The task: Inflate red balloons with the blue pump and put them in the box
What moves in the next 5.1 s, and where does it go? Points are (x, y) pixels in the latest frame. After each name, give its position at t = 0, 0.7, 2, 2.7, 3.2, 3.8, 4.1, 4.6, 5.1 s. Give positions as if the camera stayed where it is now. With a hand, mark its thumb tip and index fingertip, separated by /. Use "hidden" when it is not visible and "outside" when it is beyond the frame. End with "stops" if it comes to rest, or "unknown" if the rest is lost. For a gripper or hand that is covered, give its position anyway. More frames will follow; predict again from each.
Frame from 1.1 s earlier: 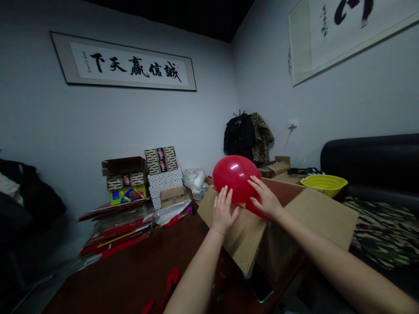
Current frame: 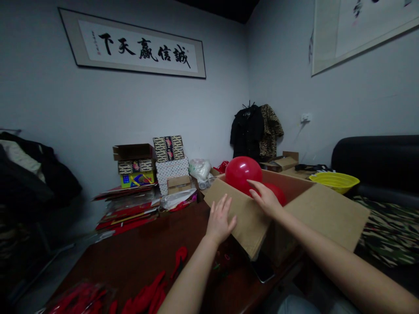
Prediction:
small red balloon: hidden hidden hidden hidden hidden outside (137, 312) (147, 308) (129, 299)
left hand: (235, 218)/(233, 199) (171, 306)/(175, 284) (138, 309)/(141, 294) (127, 311)/(139, 301) (119, 304)/(131, 292) (136, 306)/(142, 304) (145, 301)/(152, 300) (142, 306)/(143, 299) (125, 296)/(128, 291)
right hand: (251, 190)/(248, 181) (195, 288)/(191, 269) (158, 308)/(156, 289) (157, 306)/(150, 295) (146, 310)/(145, 300) (155, 283)/(156, 284) (144, 311)/(141, 309) (168, 312)/(179, 289) outside/(173, 301)

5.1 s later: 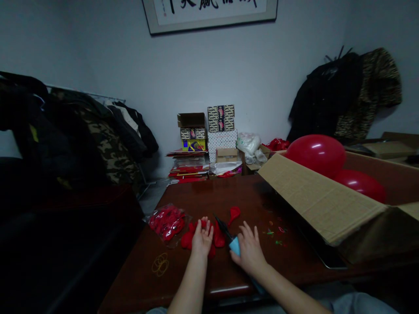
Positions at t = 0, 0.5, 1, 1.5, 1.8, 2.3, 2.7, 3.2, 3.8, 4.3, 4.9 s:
blue hand pump: (238, 251) (234, 256) (234, 257) (235, 257) (234, 261) (231, 264) (233, 269) (234, 272) (234, 269) (241, 272) (231, 263)
small red balloon: (204, 224) (202, 225) (201, 226) (204, 227) (203, 229) (203, 228) (188, 213) (193, 222) (196, 219) (191, 219) (200, 218)
left hand: (202, 221)/(203, 219) (200, 221)/(201, 219) (200, 221)/(201, 220) (210, 225)/(213, 224) (210, 227)/(213, 224) (212, 224)/(213, 228) (200, 217)/(201, 220) (206, 224)/(206, 228) (210, 222)/(210, 227) (206, 221)/(205, 224) (212, 223)/(212, 228)
right hand: (233, 253)/(236, 238) (231, 262)/(231, 245) (231, 264)/(231, 247) (230, 262)/(232, 248) (229, 265)/(231, 250) (225, 264)/(228, 249) (227, 273)/(232, 256) (230, 275)/(233, 258) (229, 274)/(234, 255) (238, 278)/(239, 257) (223, 263)/(229, 248)

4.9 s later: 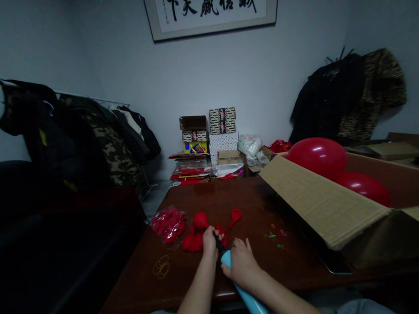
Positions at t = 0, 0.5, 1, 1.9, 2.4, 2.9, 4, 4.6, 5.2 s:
blue hand pump: (231, 266) (249, 281) (238, 268) (247, 283) (239, 270) (237, 266) (239, 269) (244, 276) (240, 269)
small red balloon: (200, 221) (199, 217) (201, 218) (198, 213) (202, 212) (204, 214) (208, 212) (194, 208) (198, 207)
left hand: (212, 226)/(213, 230) (212, 220)/(211, 224) (214, 224)/(215, 228) (211, 218)/(210, 222) (216, 220)/(216, 224) (217, 219)/(218, 225) (220, 222)/(220, 228) (208, 213)/(207, 218) (211, 217)/(211, 221)
right hand: (223, 266)/(229, 250) (247, 293)/(249, 271) (230, 264)/(234, 248) (244, 292)/(247, 270) (230, 263)/(234, 249) (231, 266)/(236, 253) (229, 257)/(234, 244) (241, 288)/(248, 270) (237, 274)/(241, 260)

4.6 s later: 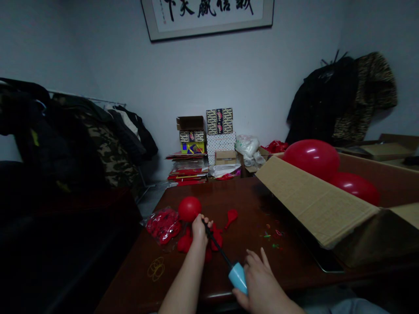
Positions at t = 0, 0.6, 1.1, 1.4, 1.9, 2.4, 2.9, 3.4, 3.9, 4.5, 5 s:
blue hand pump: (238, 277) (234, 270) (231, 268) (244, 285) (242, 280) (228, 270) (244, 285) (237, 274) (228, 269) (248, 288) (231, 268)
small red balloon: (190, 209) (193, 208) (197, 219) (196, 220) (188, 225) (192, 222) (194, 218) (197, 220) (199, 217) stops
left hand: (203, 214)/(203, 219) (206, 218)/(207, 222) (213, 226)/(214, 232) (212, 230)/(211, 234) (206, 237)/(205, 238) (208, 228)/(209, 232) (208, 226)/(208, 230) (209, 231)/(210, 235) (207, 228)/(207, 233) (208, 227)/(208, 231) (209, 229)/(210, 233)
right hand: (235, 289)/(242, 271) (230, 275)/(235, 261) (227, 269)/(233, 257) (244, 299)/(249, 279) (242, 293)/(245, 275) (218, 260)/(224, 252) (243, 298)/(249, 282) (233, 277)/(240, 266) (222, 270)/(230, 260) (246, 297)/(251, 281) (222, 264)/(226, 250)

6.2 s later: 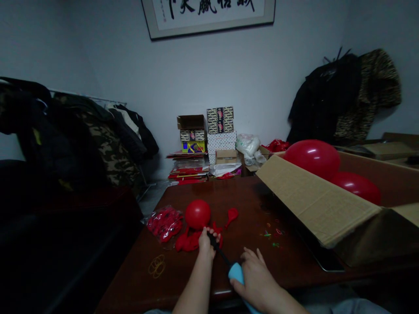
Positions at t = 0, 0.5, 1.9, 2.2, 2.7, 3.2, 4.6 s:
blue hand pump: (237, 276) (227, 270) (232, 270) (233, 271) (248, 289) (239, 271) (251, 284)
left hand: (207, 226)/(208, 230) (212, 228)/(213, 235) (215, 227)/(217, 232) (217, 226)/(219, 232) (210, 225)/(211, 229) (216, 227)/(217, 232) (214, 221)/(214, 226)
right hand: (234, 280)/(239, 268) (222, 265)/(228, 257) (224, 256)/(230, 248) (226, 259)/(231, 254) (249, 298)/(254, 287) (235, 268)/(241, 260) (250, 290)/(256, 279)

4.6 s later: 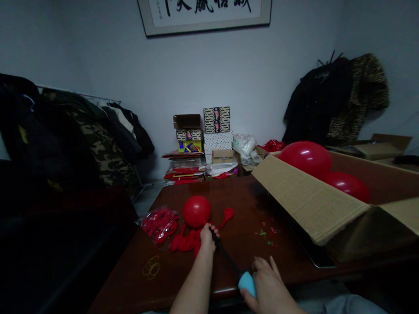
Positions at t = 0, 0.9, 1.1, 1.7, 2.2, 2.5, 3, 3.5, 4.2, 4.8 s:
blue hand pump: (246, 283) (232, 266) (237, 271) (240, 274) (232, 267) (237, 268) (251, 283) (235, 267) (248, 283) (238, 265)
left hand: (210, 221)/(210, 226) (214, 222)/(215, 226) (213, 223)/(213, 226) (213, 224)/(214, 227) (214, 226)/(215, 230) (213, 226)/(214, 229) (214, 223)/(215, 227) (218, 226)/(218, 229) (211, 221)/(211, 227) (213, 221)/(213, 225)
right hand: (245, 288)/(250, 277) (225, 255)/(232, 251) (234, 270)/(241, 266) (236, 273)/(243, 265) (222, 251)/(230, 245) (232, 266)/(241, 260) (249, 287)/(256, 279) (226, 250)/(233, 244) (246, 286)/(253, 281) (233, 260)/(240, 252)

